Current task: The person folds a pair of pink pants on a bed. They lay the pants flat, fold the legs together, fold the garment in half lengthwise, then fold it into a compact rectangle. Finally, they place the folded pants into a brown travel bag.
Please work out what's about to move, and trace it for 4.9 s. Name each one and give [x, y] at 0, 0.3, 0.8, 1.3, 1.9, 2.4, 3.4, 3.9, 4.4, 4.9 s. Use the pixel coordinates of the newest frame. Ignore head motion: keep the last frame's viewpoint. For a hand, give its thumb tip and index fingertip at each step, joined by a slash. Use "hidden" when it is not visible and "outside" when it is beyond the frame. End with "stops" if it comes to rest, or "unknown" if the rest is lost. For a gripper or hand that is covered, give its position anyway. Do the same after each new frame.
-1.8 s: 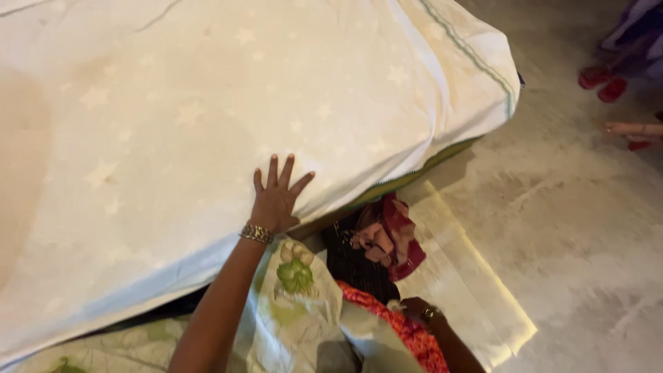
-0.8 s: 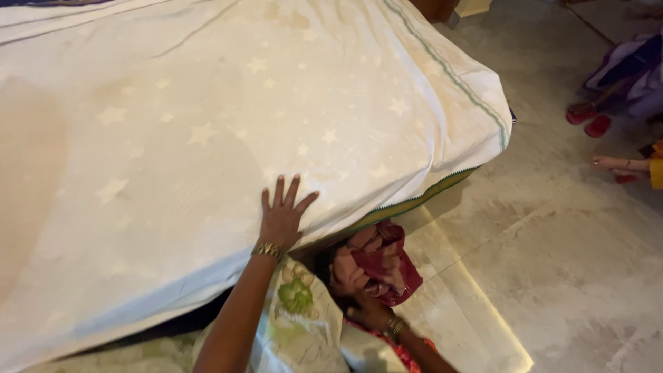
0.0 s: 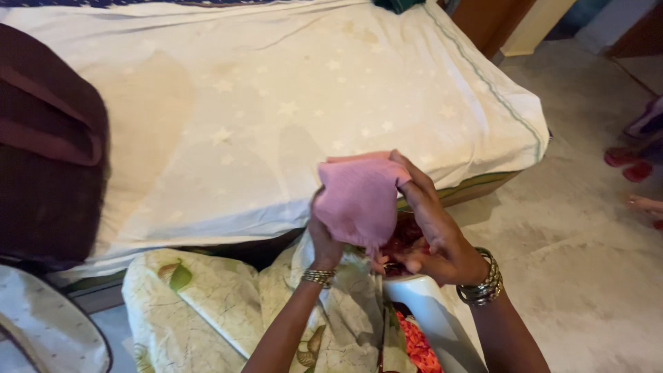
pink pants: [359, 202] [220, 225] [183, 341] [217, 327] [200, 343] [206, 319] [286, 278] [271, 154] [268, 142] [260, 148]
left hand: [361, 218]/[326, 183] [240, 240]/[209, 206] outside/[83, 343] outside outside [303, 260]/[302, 229] [125, 322]/[135, 325] [99, 60]/[106, 71] [199, 198]/[193, 174] [167, 208]/[163, 189]
right hand: [407, 266]/[399, 174] [328, 205]/[332, 157] [344, 222]/[330, 205] [324, 224]/[307, 217] [310, 222]/[305, 220] [324, 218]/[321, 219] [490, 171]/[477, 175] [471, 45]/[488, 27] [390, 180]/[390, 173] [359, 252]/[353, 234]

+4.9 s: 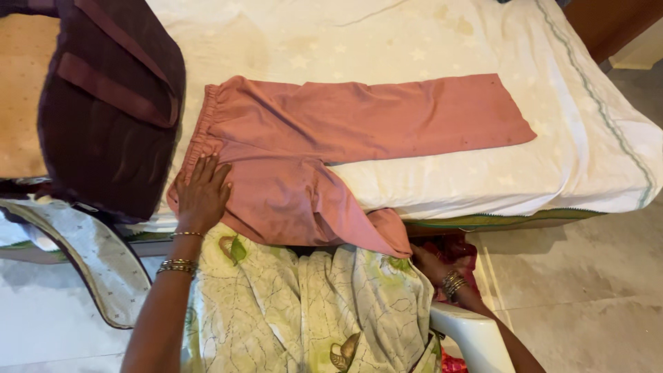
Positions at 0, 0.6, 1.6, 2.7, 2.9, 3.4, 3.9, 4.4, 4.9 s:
pink pants: [331, 143] [330, 154] [323, 163] [337, 165] [335, 166] [336, 163] [333, 166] [330, 161] [325, 160]
left hand: [229, 184]/[228, 165] [219, 187]/[209, 164] [221, 181]/[219, 166] [229, 137]/[216, 116] [230, 134]/[216, 115] [216, 127]/[200, 110] [233, 128]/[219, 105] [211, 181]/[199, 168] [211, 193]/[202, 176]
right hand: [404, 263]/[400, 243] [509, 227]/[503, 230] [404, 235]/[396, 215] [498, 104]/[505, 93] [474, 99]/[481, 89] [504, 89]/[500, 91] [430, 155]/[430, 132] [460, 175]/[478, 160] [437, 227]/[438, 222]

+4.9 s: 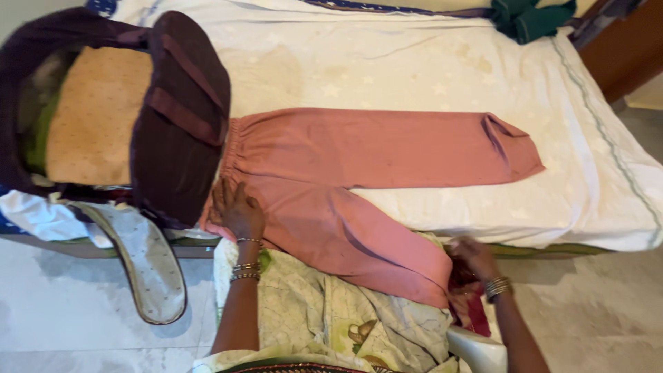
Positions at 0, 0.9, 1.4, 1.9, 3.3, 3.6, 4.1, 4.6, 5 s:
pink pants: [352, 174] [370, 176] [366, 174] [366, 173] [366, 182] stops
right hand: [453, 241]/[452, 237] [549, 235]/[545, 227] [497, 234]/[508, 222] [478, 229]/[482, 212] [528, 204]/[534, 201] [540, 174]/[553, 164] [503, 189]/[523, 181] [557, 207]/[563, 220] [584, 224]/[582, 235]

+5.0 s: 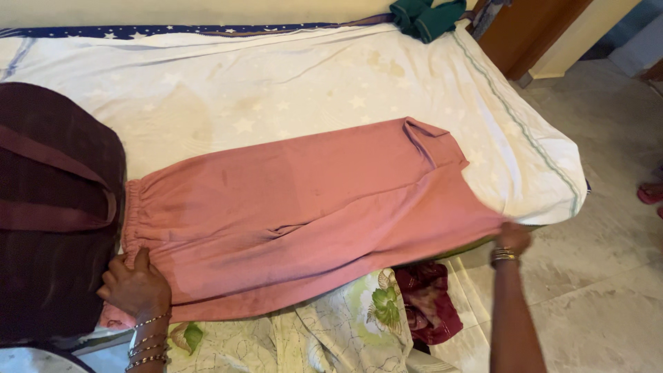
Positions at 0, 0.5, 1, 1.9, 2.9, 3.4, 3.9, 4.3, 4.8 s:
left hand: [148, 263]/[146, 253] [148, 262]/[147, 252] [147, 264]/[146, 252] [156, 260]/[146, 250] [150, 273]/[144, 262] [147, 272]/[140, 263] [149, 269]/[142, 259] [151, 268]/[141, 254] [145, 265]/[128, 244]
right hand: [511, 216]/[512, 227] [511, 235]/[514, 233] [439, 208]/[452, 192] [437, 205]/[454, 188] [452, 156]/[455, 142] [476, 160]/[479, 157] [417, 187]/[419, 171] [407, 194]/[414, 177] [464, 230]/[478, 222]

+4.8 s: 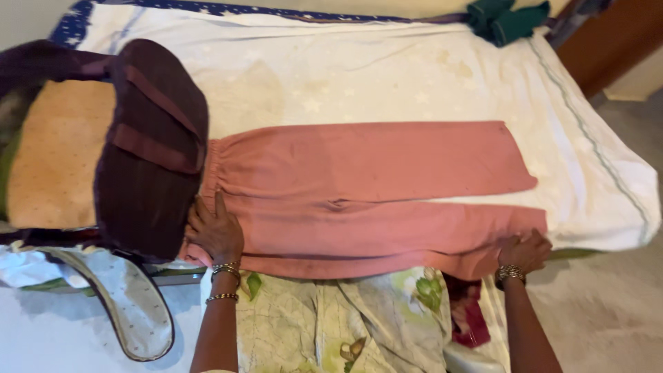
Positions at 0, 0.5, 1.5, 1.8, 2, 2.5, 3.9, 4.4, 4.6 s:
pink pants: [357, 197] [357, 195] [359, 197] [362, 197] [362, 196] [362, 196] [370, 197] [377, 174] [378, 158]
left hand: [227, 213]/[217, 192] [285, 269]/[267, 260] [298, 273]/[298, 285] [296, 281]/[297, 290] [294, 282]/[297, 288] [294, 280]/[297, 282] [247, 260]/[249, 253] [206, 193]/[216, 187] [207, 147]/[216, 152]
right hand: [517, 234]/[534, 229] [489, 272]/[477, 277] [568, 251]/[586, 243] [549, 255]/[566, 247] [533, 266]/[542, 247] [542, 270]/[545, 253] [606, 264]/[605, 270] [615, 213]/[622, 220] [587, 158]/[595, 156]

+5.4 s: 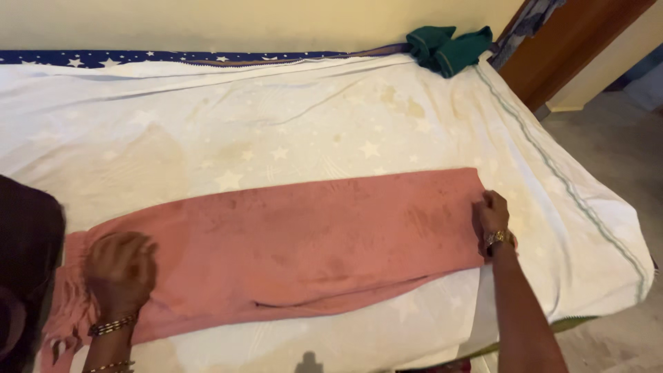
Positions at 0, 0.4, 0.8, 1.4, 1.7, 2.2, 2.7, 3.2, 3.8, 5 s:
pink pants: [290, 249] [290, 248] [292, 246] [295, 244] [306, 241] [371, 246] [384, 249] [374, 252] [368, 276] [372, 264]
left hand: [146, 249]/[147, 243] [201, 326]/[203, 299] [284, 332]/[287, 301] [281, 333]/[280, 319] [283, 324]/[278, 292] [313, 323]/[318, 315] [295, 326]/[298, 307] outside [151, 334]/[118, 301] [177, 257]/[155, 250]
right hand: [476, 197]/[486, 186] [517, 231]/[516, 235] [502, 218]/[507, 229] [502, 234]/[508, 242] [494, 243]/[510, 250] [482, 228]/[493, 221] [464, 249]/[474, 234] [454, 271]/[463, 253] [452, 278]/[460, 274] [446, 278]/[453, 276]

